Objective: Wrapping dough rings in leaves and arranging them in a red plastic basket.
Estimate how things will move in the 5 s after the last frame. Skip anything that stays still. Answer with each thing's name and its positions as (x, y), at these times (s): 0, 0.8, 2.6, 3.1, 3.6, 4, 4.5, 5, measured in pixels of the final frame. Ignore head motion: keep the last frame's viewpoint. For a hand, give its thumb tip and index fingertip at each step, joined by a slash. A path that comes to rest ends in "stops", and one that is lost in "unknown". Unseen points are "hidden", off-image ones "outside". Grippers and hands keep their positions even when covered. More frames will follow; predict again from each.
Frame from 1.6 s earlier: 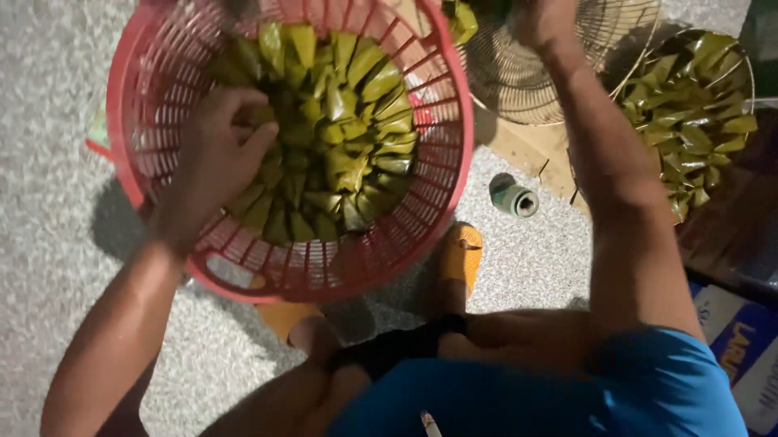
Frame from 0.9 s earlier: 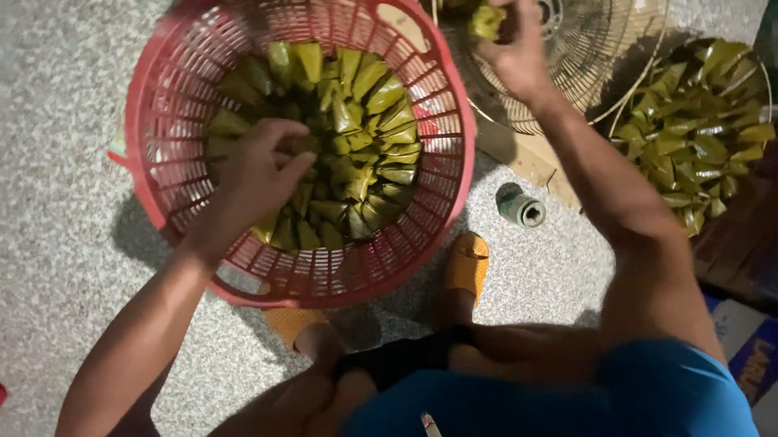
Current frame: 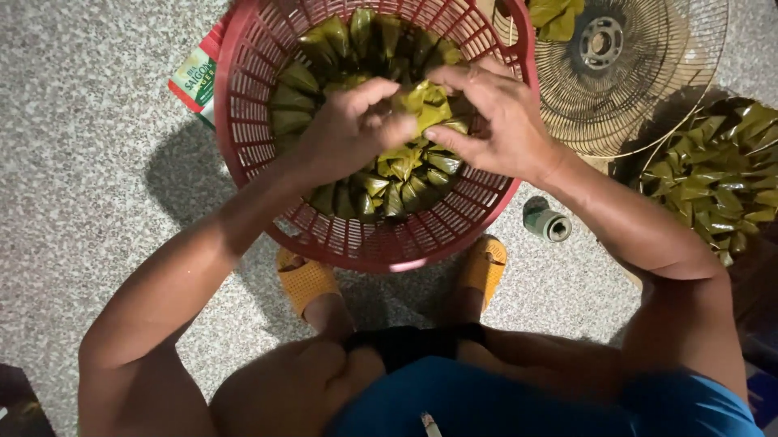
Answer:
green leaf-wrapped parcel: (424, 106) (406, 104) hidden hidden hidden hidden hidden hidden
green leaf-wrapped parcel: hidden hidden hidden (535, 2) (533, 3) (506, 71) (461, 112) (440, 123)
left hand: (410, 125)/(413, 106) (399, 102)/(391, 97) (351, 116)/(340, 94) (365, 123)/(360, 101) (376, 122)/(370, 101) (470, 123)/(475, 36) (466, 121)/(444, 111) (431, 110)/(428, 98)
right hand: (429, 126)/(434, 71) (406, 118)/(410, 80) unknown

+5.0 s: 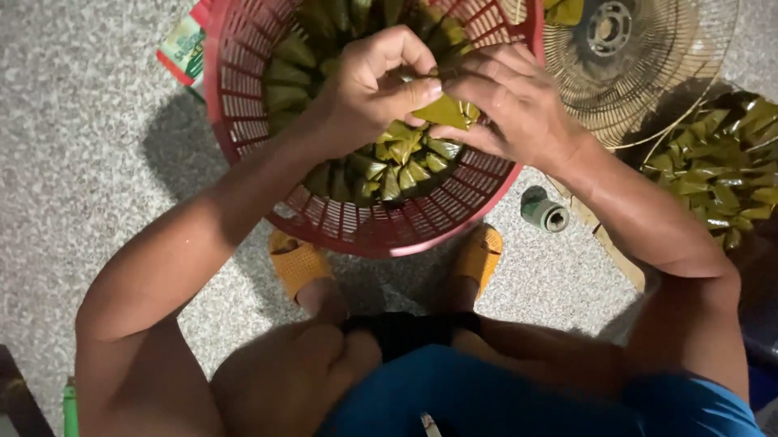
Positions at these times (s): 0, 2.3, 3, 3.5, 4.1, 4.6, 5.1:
green leaf-wrapped parcel: (442, 107) (353, 127) hidden hidden hidden hidden hidden
green leaf-wrapped parcel: hidden hidden hidden hidden hidden (555, 4) (586, 37)
left hand: (434, 92)/(431, 79) (327, 40)/(322, 39) (330, 45)/(325, 46) (330, 45)/(326, 38) (318, 39)/(309, 18) (349, 45)/(345, 28) (456, 118)/(459, 81)
right hand: (430, 128)/(453, 91) (385, 121)/(363, 116) (366, 142)/(346, 136) (342, 146)/(326, 129) (617, 4)/outside (553, 27)/(589, 5) (591, 58)/outside

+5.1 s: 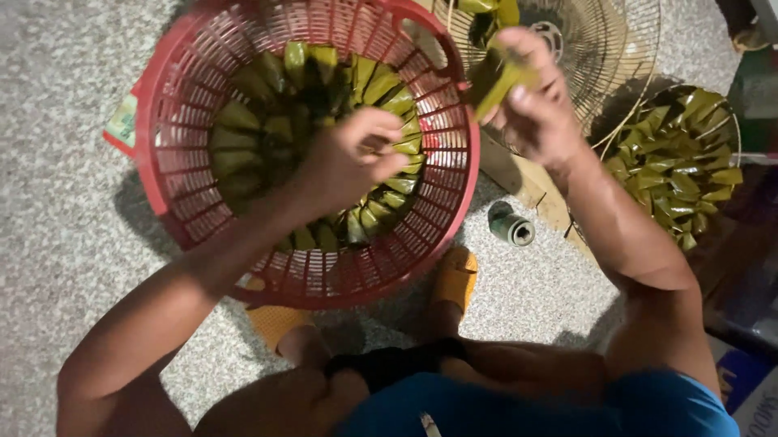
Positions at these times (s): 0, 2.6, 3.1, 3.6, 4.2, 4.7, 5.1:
green leaf-wrapped parcel: (501, 79) (302, 151) (304, 153) hidden hidden hidden hidden
green leaf-wrapped parcel: hidden hidden hidden hidden (508, 15) (536, 39) (428, 136)
left hand: (399, 162)/(397, 127) (225, 82)/(212, 87) unknown
right hand: (509, 96)/(500, 40) (308, 160)/(301, 135) (308, 154)/(298, 143) (319, 159)/(307, 141) (496, 62)/(504, 25) (526, 43)/(531, 19) (422, 163)/(428, 120)

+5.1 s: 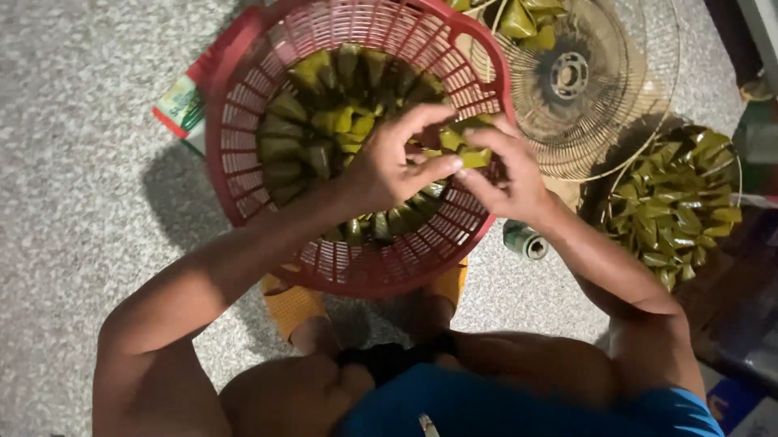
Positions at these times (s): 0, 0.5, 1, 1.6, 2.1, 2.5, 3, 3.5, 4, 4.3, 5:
green leaf-wrapped parcel: (467, 142) (385, 79) (382, 96) (334, 121) (381, 124) (372, 144) hidden hidden hidden hidden hidden
green leaf-wrapped parcel: hidden hidden hidden hidden hidden hidden hidden hidden hidden (548, 21) (382, 117)
left hand: (454, 161)/(452, 106) (370, 105)/(369, 75) (277, 75)/(263, 53) (279, 84)/(269, 65) (277, 85)/(272, 68) (283, 89)/(275, 66) (288, 94)/(281, 70) (279, 96)/(270, 73) (276, 88)/(270, 63) (308, 100)/(300, 66) (369, 123)/(358, 107)
right hand: (455, 168)/(468, 128) (394, 108)/(395, 42) (378, 95)/(374, 63) (335, 121)/(318, 96) (384, 133)/(370, 106) (379, 150)/(363, 125) (394, 137)/(391, 135) (500, 23)/(510, 4) unknown

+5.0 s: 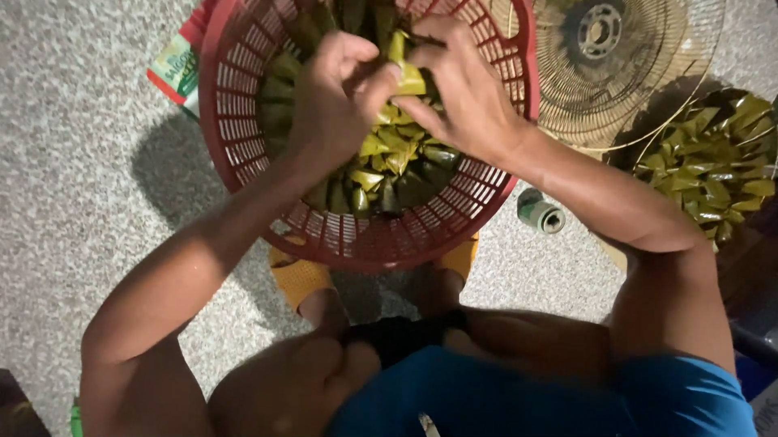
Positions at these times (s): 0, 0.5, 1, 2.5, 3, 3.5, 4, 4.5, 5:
green leaf-wrapped parcel: (402, 69) (406, 99) hidden hidden hidden hidden hidden hidden hidden
green leaf-wrapped parcel: hidden hidden hidden hidden (544, 101) (448, 114) (433, 123) (437, 133) (429, 135)
left hand: (388, 76)/(375, 57) (395, 102)/(408, 77) (437, 146)/(428, 143) (408, 136)/(423, 122) (511, 102)/(508, 80) (445, 113)/(447, 78) (421, 119)/(441, 113) (436, 125)/(436, 125) (427, 124)/(428, 102)
right hand: (393, 89)/(417, 59) (483, 82)/(507, 36) (623, 57)/(633, 41) unknown

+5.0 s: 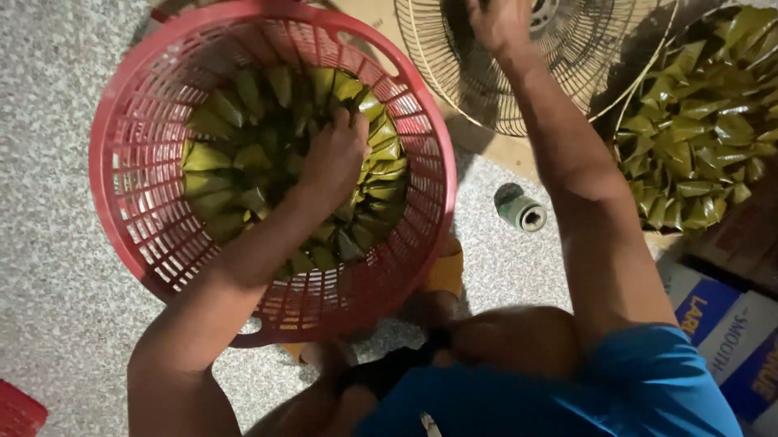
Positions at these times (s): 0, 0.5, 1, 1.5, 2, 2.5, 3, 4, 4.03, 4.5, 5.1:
green leaf-wrapped parcel: hidden hidden (382, 157) (325, 165) (325, 161) (325, 156) (325, 152) hidden hidden hidden hidden
green leaf-wrapped parcel: hidden hidden hidden hidden hidden hidden hidden (377, 171) (376, 172) (370, 184) (346, 142)
left hand: (365, 147)/(358, 127) (301, 122)/(291, 108) (393, 171)/(355, 128) (322, 144)/(338, 131) (351, 139)/(356, 128) (332, 155)/(341, 124) (240, 173)/(237, 139) (369, 210)/(364, 153) (365, 209)/(363, 155) (355, 198)/(349, 190) (345, 165)/(328, 135)

